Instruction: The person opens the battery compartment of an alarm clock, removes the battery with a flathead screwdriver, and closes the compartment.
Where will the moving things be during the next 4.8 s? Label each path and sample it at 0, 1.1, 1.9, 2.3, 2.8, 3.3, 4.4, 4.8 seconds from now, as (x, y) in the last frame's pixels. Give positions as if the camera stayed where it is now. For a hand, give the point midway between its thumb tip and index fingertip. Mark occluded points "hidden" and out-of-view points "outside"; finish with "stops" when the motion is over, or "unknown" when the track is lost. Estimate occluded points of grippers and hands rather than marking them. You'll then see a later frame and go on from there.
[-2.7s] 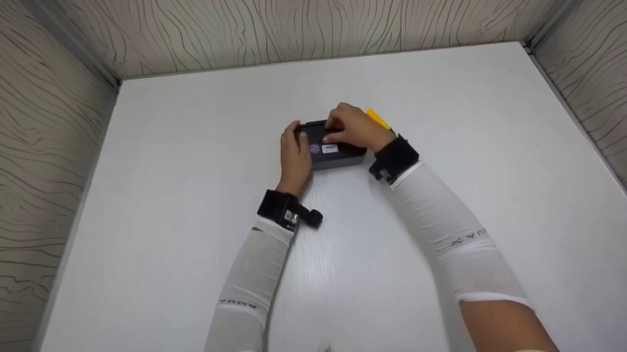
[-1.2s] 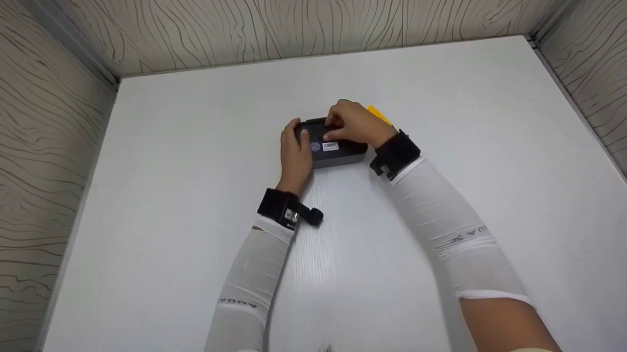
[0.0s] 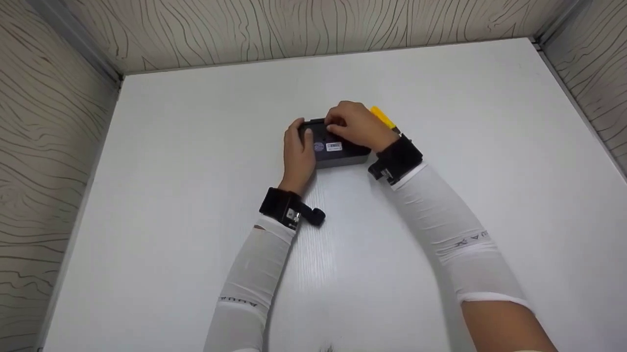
black plastic battery cover: (328, 132) (329, 132) (337, 122) (350, 115) (380, 108) (402, 100) (435, 99) (437, 103)
right hand: (334, 135) (335, 135) (342, 127) (356, 121) (387, 112) (410, 104) (443, 103) (445, 107)

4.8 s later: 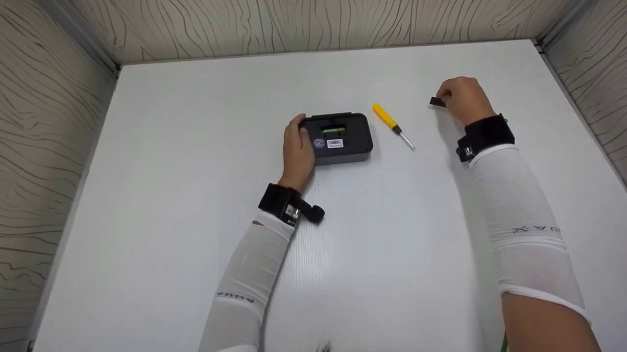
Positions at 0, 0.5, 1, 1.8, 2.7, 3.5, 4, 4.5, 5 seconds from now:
right hand: (447, 106) (448, 110) (447, 110) (447, 112) (448, 111) (441, 103) (416, 99) (394, 102) (383, 114)

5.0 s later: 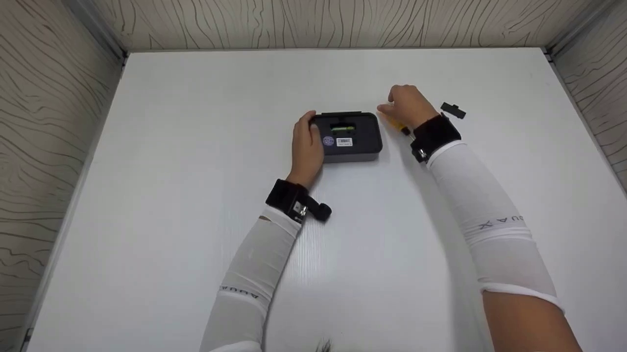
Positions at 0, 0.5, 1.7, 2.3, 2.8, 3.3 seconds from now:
yellow-handled flathead screwdriver: (402, 127) (401, 128) (404, 126) (408, 125) (409, 119) (403, 113)
right hand: (392, 115) (393, 117) (396, 110) (399, 105) (406, 91) (414, 81)

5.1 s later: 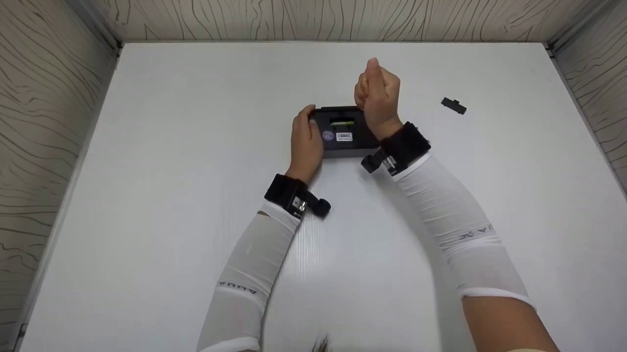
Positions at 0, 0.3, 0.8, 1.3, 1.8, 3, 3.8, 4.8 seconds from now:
right hand: (379, 89) (370, 93) (337, 112) (327, 120) (324, 127) (353, 101) (394, 85) (400, 81)

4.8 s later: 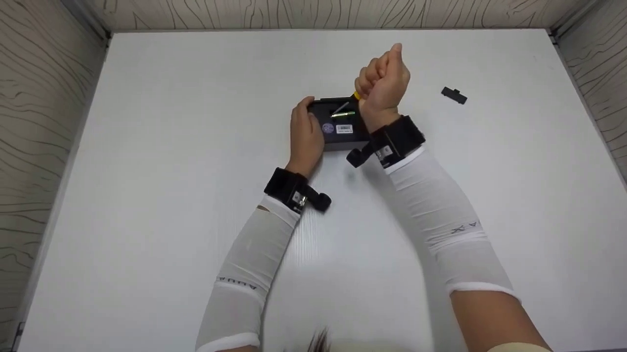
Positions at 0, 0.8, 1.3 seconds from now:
yellow-handled flathead screwdriver: (358, 95) (366, 100) (382, 96)
right hand: (400, 71) (389, 80) (425, 77)

